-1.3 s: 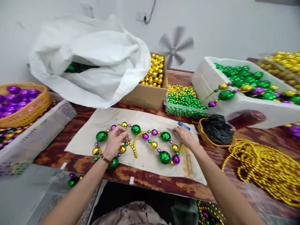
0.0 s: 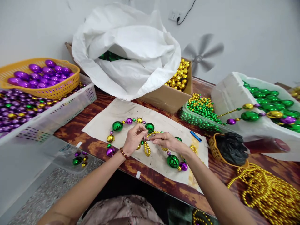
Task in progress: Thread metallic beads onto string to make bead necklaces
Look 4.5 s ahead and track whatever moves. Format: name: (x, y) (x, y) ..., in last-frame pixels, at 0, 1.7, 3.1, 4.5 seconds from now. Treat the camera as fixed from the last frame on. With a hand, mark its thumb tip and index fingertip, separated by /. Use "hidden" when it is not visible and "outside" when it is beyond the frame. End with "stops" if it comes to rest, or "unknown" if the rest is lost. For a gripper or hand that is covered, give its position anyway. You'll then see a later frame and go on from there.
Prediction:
green, purple and gold bead necklace: (143, 141) (146, 144) stops
blue lighter: (195, 136) (194, 132) (148, 179) (148, 185)
left hand: (149, 130)/(145, 132) (103, 169)/(102, 170) (134, 170)/(136, 161) (135, 172)/(138, 164)
right hand: (151, 142)/(146, 142) (194, 136)/(194, 135) (143, 180)/(138, 179) (150, 171)/(141, 186)

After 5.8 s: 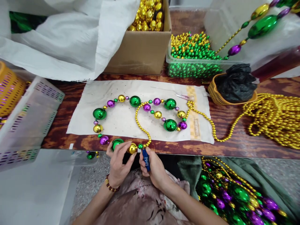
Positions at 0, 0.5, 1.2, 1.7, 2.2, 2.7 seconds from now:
green, purple and gold bead necklace: (138, 122) (137, 120) (136, 116) stops
blue lighter: (146, 159) hidden hidden hidden (135, 132) (191, 99)
left hand: (132, 152)/(133, 144) (121, 149)/(119, 140) (115, 148)/(111, 137) (115, 148)/(112, 137) (115, 147)/(112, 137) (117, 146)/(115, 136)
right hand: (145, 146)/(141, 158) (141, 134)/(150, 143) (124, 136)/(134, 139) (124, 138)/(133, 139) (127, 134)/(133, 132) (184, 101)/(182, 99)

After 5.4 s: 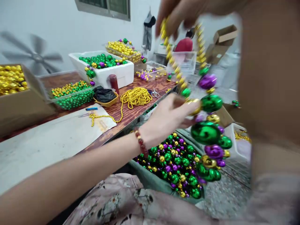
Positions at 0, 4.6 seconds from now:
long strand of small gold beads: (134, 98) (120, 120)
left hand: (193, 101)/(189, 112) outside

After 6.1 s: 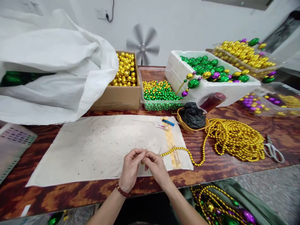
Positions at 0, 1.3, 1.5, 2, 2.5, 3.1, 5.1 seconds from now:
long strand of small gold beads: (227, 139) (227, 139) (226, 140) (224, 141) (223, 140) (221, 140) (149, 182)
right hand: (141, 156)/(143, 163) (151, 155)/(144, 148) (152, 159)/(144, 148) (151, 151)/(149, 154) (147, 148)/(146, 151) (156, 140)/(154, 145) (127, 199)/(124, 196)

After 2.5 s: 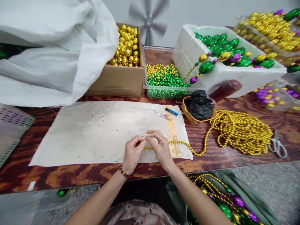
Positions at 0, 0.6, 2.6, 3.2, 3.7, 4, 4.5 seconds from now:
long strand of small gold beads: (234, 133) (234, 132) (148, 169) (117, 178) (135, 175) (151, 155) (191, 139)
right hand: (147, 137)/(146, 139) (158, 129)/(155, 134) (125, 184)/(122, 180) (119, 178)/(121, 175) (119, 178)/(120, 178) (120, 177)/(120, 177) (132, 164)/(129, 164)

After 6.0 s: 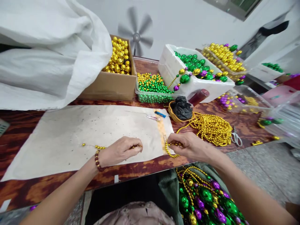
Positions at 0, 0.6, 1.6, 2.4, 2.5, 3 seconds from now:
left hand: (142, 148)/(140, 155) (148, 138)/(148, 145) (135, 135)/(137, 133) (142, 135)/(144, 138) (135, 134)/(136, 138) (127, 133)/(129, 132)
right hand: (173, 145)/(170, 148) (188, 131)/(186, 129) (145, 130)/(144, 134) (150, 131)/(150, 136) (157, 128)/(156, 134) (155, 129)/(154, 133)

